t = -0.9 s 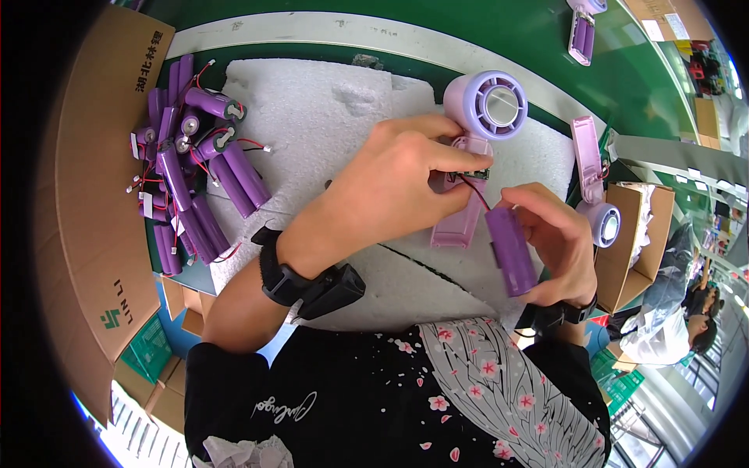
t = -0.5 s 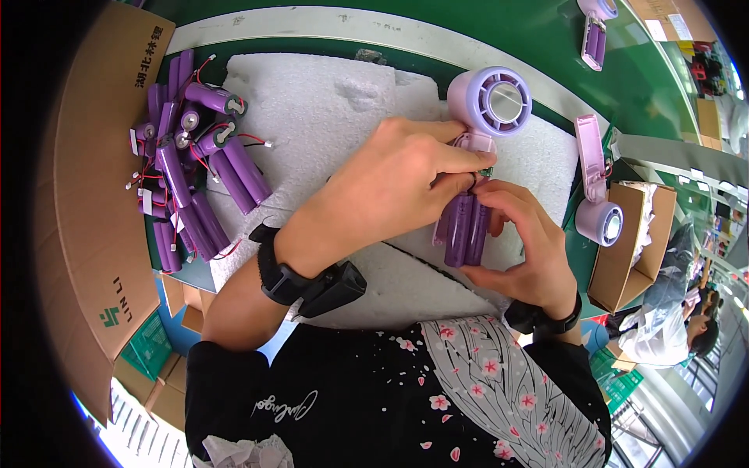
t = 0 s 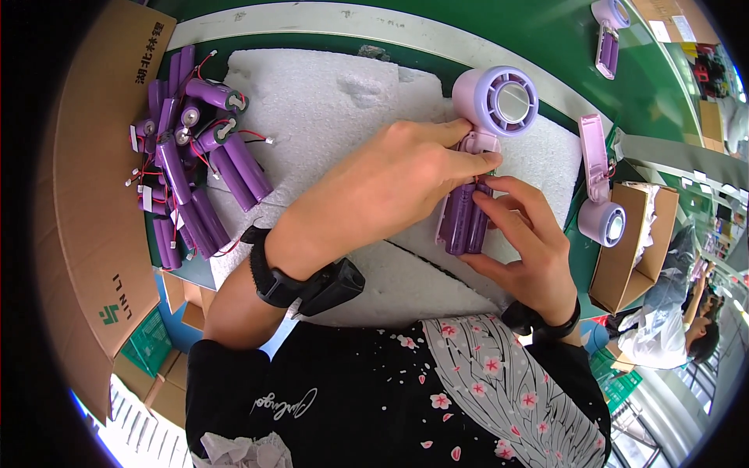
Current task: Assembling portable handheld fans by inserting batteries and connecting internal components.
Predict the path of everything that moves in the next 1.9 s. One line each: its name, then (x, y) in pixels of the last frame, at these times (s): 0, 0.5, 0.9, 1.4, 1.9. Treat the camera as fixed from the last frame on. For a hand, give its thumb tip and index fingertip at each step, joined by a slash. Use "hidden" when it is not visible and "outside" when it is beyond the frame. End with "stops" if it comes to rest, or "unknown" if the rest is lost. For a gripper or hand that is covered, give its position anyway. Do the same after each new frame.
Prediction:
purple two-cell battery pack: (467, 219) (469, 210) (465, 204) (466, 214) (476, 209)
lavender handheld fan with open handle: (483, 140) (485, 140) (485, 141) (490, 154) (497, 152)
left hand: (461, 175)/(495, 153) (460, 172)/(498, 151) (453, 200)/(498, 154) (465, 217)/(502, 169) (474, 208)/(506, 170)
right hand: (470, 254)/(478, 202) (470, 246)/(490, 221) (457, 242)/(485, 213) (477, 198)/(490, 184) (487, 199)/(496, 187)

